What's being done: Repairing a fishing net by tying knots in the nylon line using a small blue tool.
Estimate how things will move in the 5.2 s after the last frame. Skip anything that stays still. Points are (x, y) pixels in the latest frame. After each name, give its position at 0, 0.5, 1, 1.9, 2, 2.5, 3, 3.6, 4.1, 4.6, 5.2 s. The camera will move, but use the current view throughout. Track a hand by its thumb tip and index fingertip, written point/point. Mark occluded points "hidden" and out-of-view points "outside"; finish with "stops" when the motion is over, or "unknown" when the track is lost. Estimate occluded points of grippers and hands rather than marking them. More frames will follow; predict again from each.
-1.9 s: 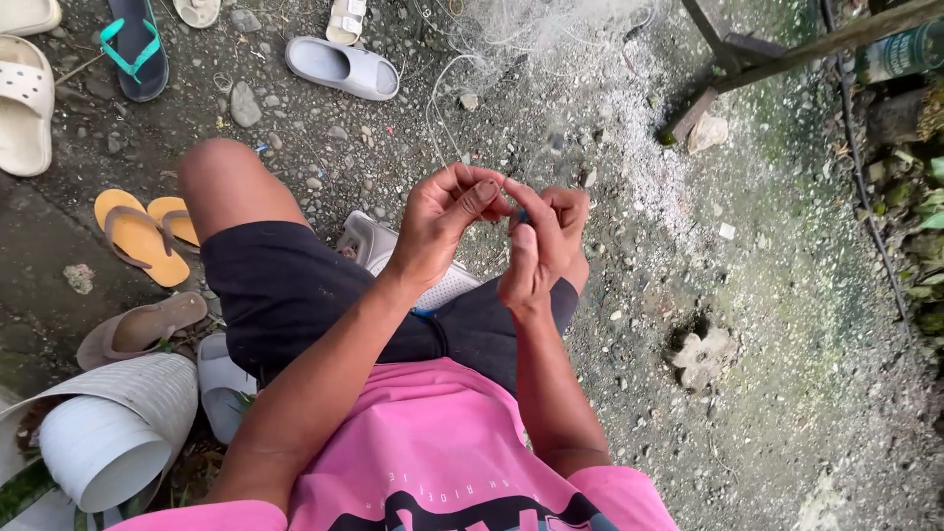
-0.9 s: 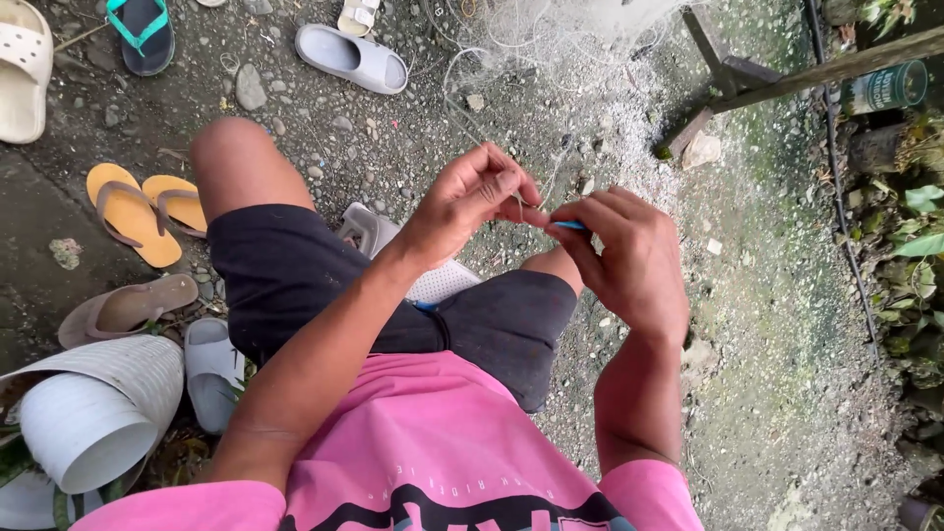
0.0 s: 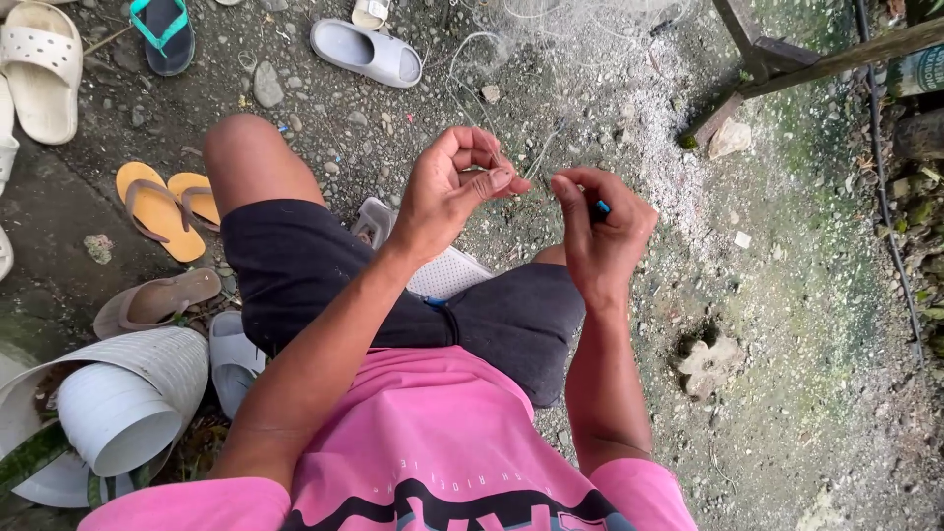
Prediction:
small blue netting needle: (600, 208) (517, 155) (462, 167) (511, 165) (517, 158) (520, 165) (544, 222) (513, 278) (528, 249) (548, 210) (423, 307)
white nylon fishing net with edge line: (519, 178) (489, 170) (463, 142) (495, 161) (500, 165) (499, 172) (474, 170) (461, 186) (502, 207) (497, 195) (508, 197)
left hand: (508, 174)/(499, 151) (481, 176)/(462, 144) (480, 171)/(444, 146) (491, 162)/(446, 146) (493, 165)/(449, 150) (488, 166)/(439, 152) (461, 162)/(409, 151) (446, 175)/(401, 160) (496, 193)/(449, 171) (485, 168)/(455, 156) (487, 174)/(455, 151)
right hand: (558, 172)/(556, 170) (518, 152)/(522, 151) (475, 162)/(463, 152) (519, 171)/(528, 123) (522, 162)/(535, 112) (523, 173)/(517, 137) (520, 216)/(537, 184) (478, 253)/(470, 239) (546, 262)/(498, 243) (524, 191)/(524, 197) (389, 393)/(367, 405)

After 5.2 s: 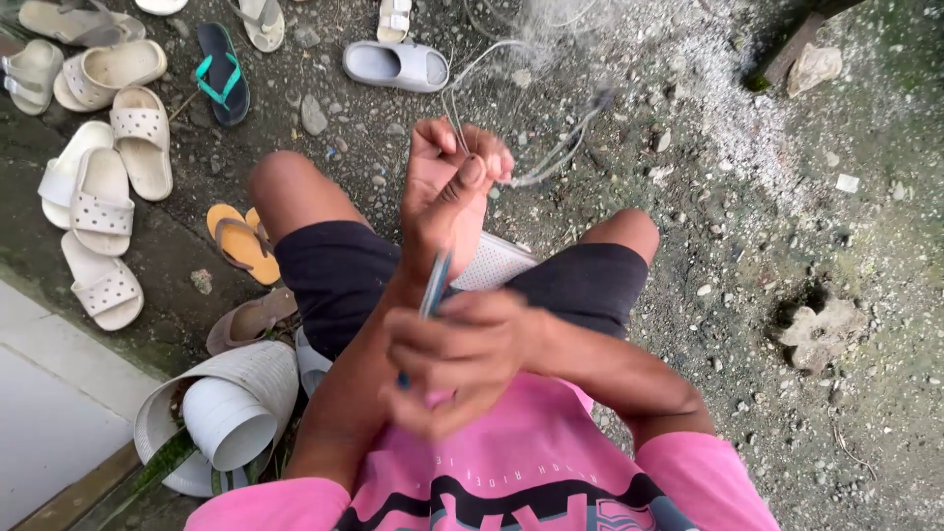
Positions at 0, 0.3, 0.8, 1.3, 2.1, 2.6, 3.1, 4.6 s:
small blue netting needle: (428, 302) (479, 257) (541, 202) (497, 346) (569, 213) (602, 167) (549, 146) (531, 224)
white nylon fishing net with edge line: (504, 181) (498, 197) (503, 187) (491, 169) (502, 151) (514, 166) (515, 181) (513, 183)
left hand: (477, 162)/(446, 146) (485, 191)/(442, 159) (501, 189)/(448, 163) (484, 173)/(440, 152) (482, 146)/(491, 139) (499, 163)/(490, 151) (507, 180)/(495, 165) (501, 187)/(489, 159)
right hand: (399, 387)/(385, 399) (473, 321)/(444, 320) (529, 200)/(545, 176) (471, 352)/(455, 360) (527, 202)/(523, 195) (564, 142)/(565, 122) (540, 142)/(557, 135) (537, 229)/(524, 206)

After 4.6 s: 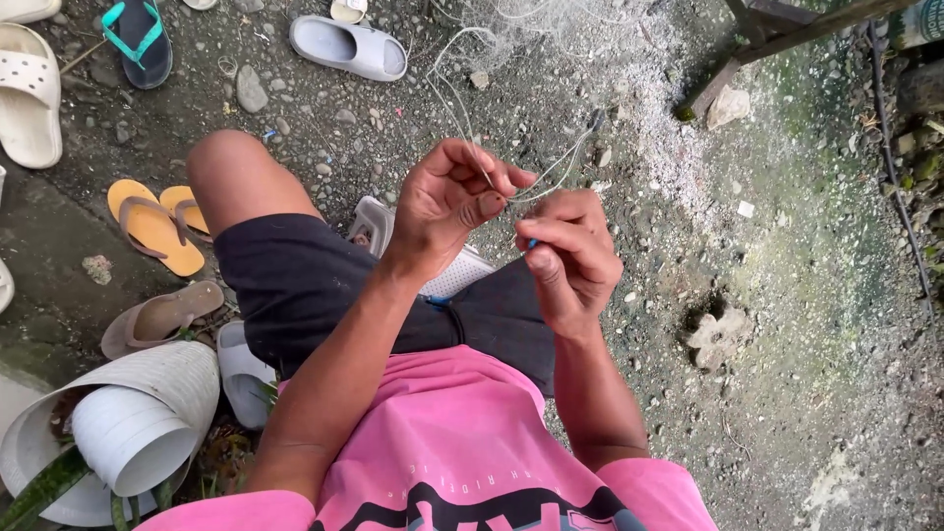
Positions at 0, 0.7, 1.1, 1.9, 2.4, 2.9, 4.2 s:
small blue netting needle: (533, 243) (581, 268) (539, 301) (595, 283) (563, 296) (607, 257) hidden
white nylon fishing net with edge line: (513, 199) (521, 194) (522, 213) (530, 212) (535, 215) (513, 208) (503, 185)
left hand: (502, 202)/(489, 172) (517, 200)/(499, 179) (513, 215)/(499, 195) (514, 208)/(509, 196) (524, 204)/(542, 189) (503, 192)/(510, 187) (495, 178)/(473, 172)
right hand: (539, 248)/(526, 224) (563, 232)/(580, 205) (523, 253)/(520, 242) (555, 244)/(552, 240) (530, 257)/(532, 240) (559, 218)/(557, 218) (498, 313)/(488, 286)

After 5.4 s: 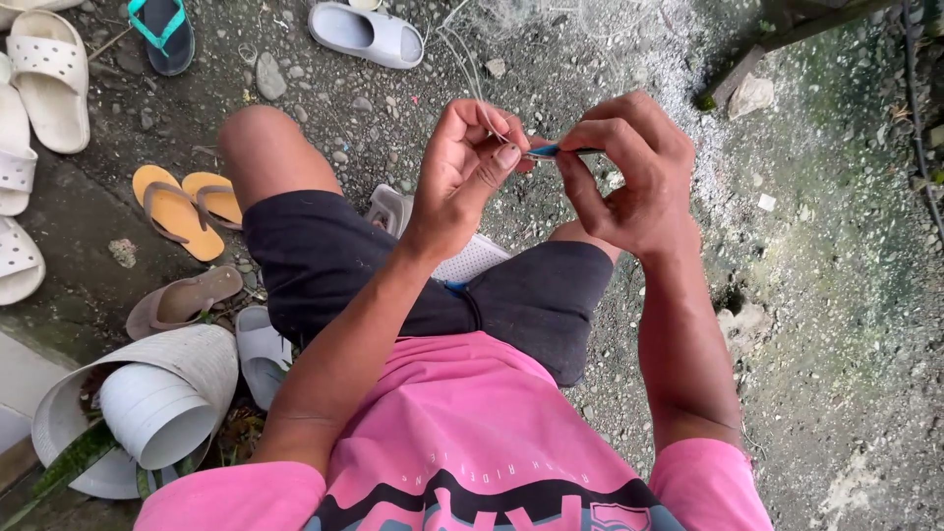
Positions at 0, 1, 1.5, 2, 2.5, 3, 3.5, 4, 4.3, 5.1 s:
small blue netting needle: (555, 150) (601, 153) (794, 104) (706, 177) (755, 172) (665, 149) (575, 182) (698, 183) (803, 194) (559, 180)
white nylon fishing net with edge line: (521, 153) (526, 145) (535, 164) (546, 153) (529, 181) (505, 171) (509, 191) stops
left hand: (513, 150)/(499, 136) (515, 146)/(498, 134) (521, 153)/(503, 153) (544, 158)/(503, 148) (532, 185)/(499, 178) (506, 177)/(481, 172) (511, 191)/(487, 180) (498, 186)/(478, 179) (491, 180)/(474, 175) (520, 193)/(494, 187)
right hand: (566, 147)/(565, 144) (559, 187)/(593, 146) (749, 128)/(710, 76) (667, 195)/(616, 157) (700, 167)/(671, 153) (657, 157)/(650, 145) (557, 171)/(563, 176) (719, 173)/(710, 171) (815, 196)/(807, 180) (562, 176)/(558, 168)

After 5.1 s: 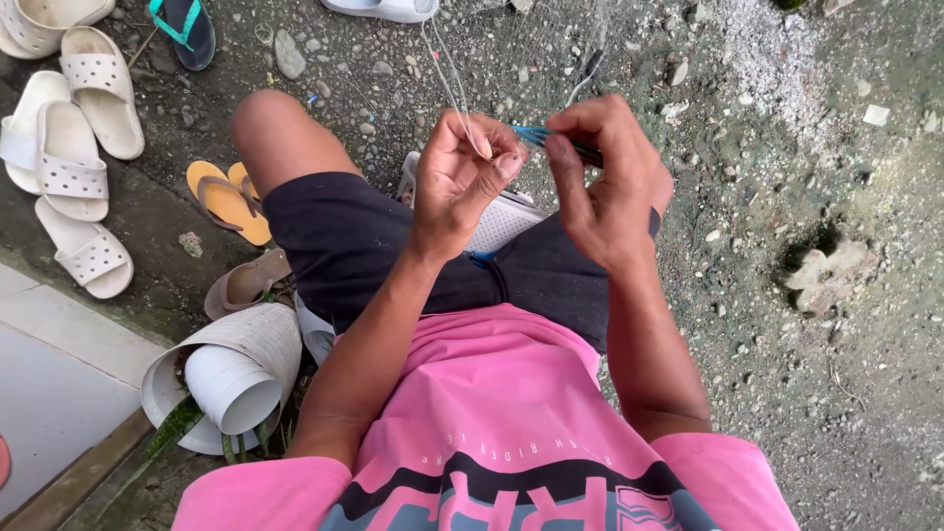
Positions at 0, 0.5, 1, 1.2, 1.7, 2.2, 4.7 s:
small blue netting needle: (553, 142) (463, 439) (554, 169) (533, 159) (543, 132) hidden hidden
white nylon fishing net with edge line: (497, 156) (498, 169) (497, 165) (494, 165) (503, 146) (505, 125) hidden
left hand: (512, 161)/(482, 158) (500, 173)/(473, 162) (487, 189)/(485, 156) (471, 165)/(487, 160) (404, 115)/(498, 146) (504, 132)/(470, 130) (435, 36)/(418, 39)
right hand: (555, 137)/(553, 127) (461, 415)/(447, 408) (540, 165)/(545, 159) (539, 154)/(542, 149) (532, 137)/(540, 88) (589, 247)/(586, 223) (535, 152)/(547, 105)

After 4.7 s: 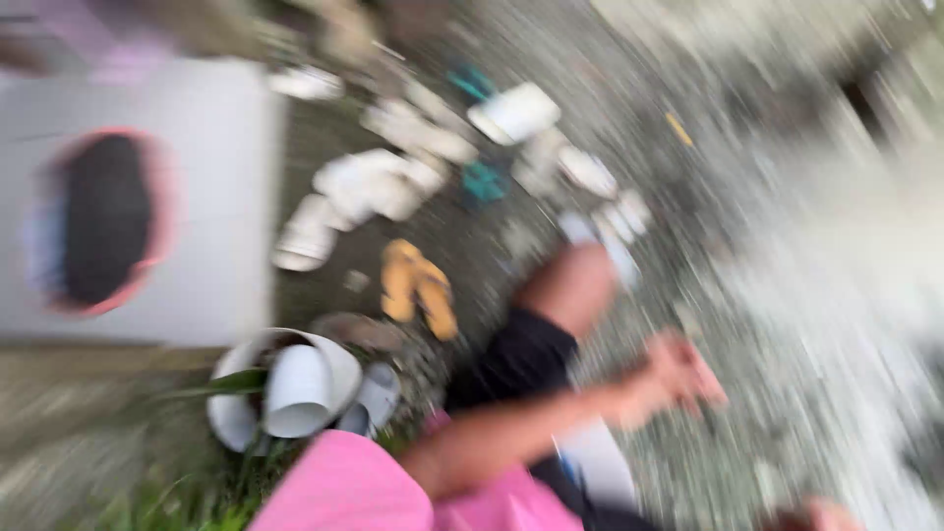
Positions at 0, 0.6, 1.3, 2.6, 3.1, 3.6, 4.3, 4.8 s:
small blue netting needle: hidden outside outside (797, 476) (731, 452) (710, 420) (725, 420) (615, 519)
white nylon fishing net with edge line: hidden (754, 378) (736, 455) (731, 452) (750, 451) (731, 424) (781, 449) (756, 426)
left hand: (715, 384)/(700, 375) (744, 346)/(752, 350) (723, 416)/(721, 430) (727, 413)/(719, 435) (748, 448)/(736, 441) (720, 383)/(718, 407) (730, 398)/(730, 419) (764, 413)/(726, 391)
right hand: (732, 511)/(766, 492) outside/(882, 527) outside/(943, 470) (796, 472)/(804, 472) (731, 464)/(757, 475) (651, 472)/(661, 484) (710, 437)/(741, 416) outside/(615, 505)

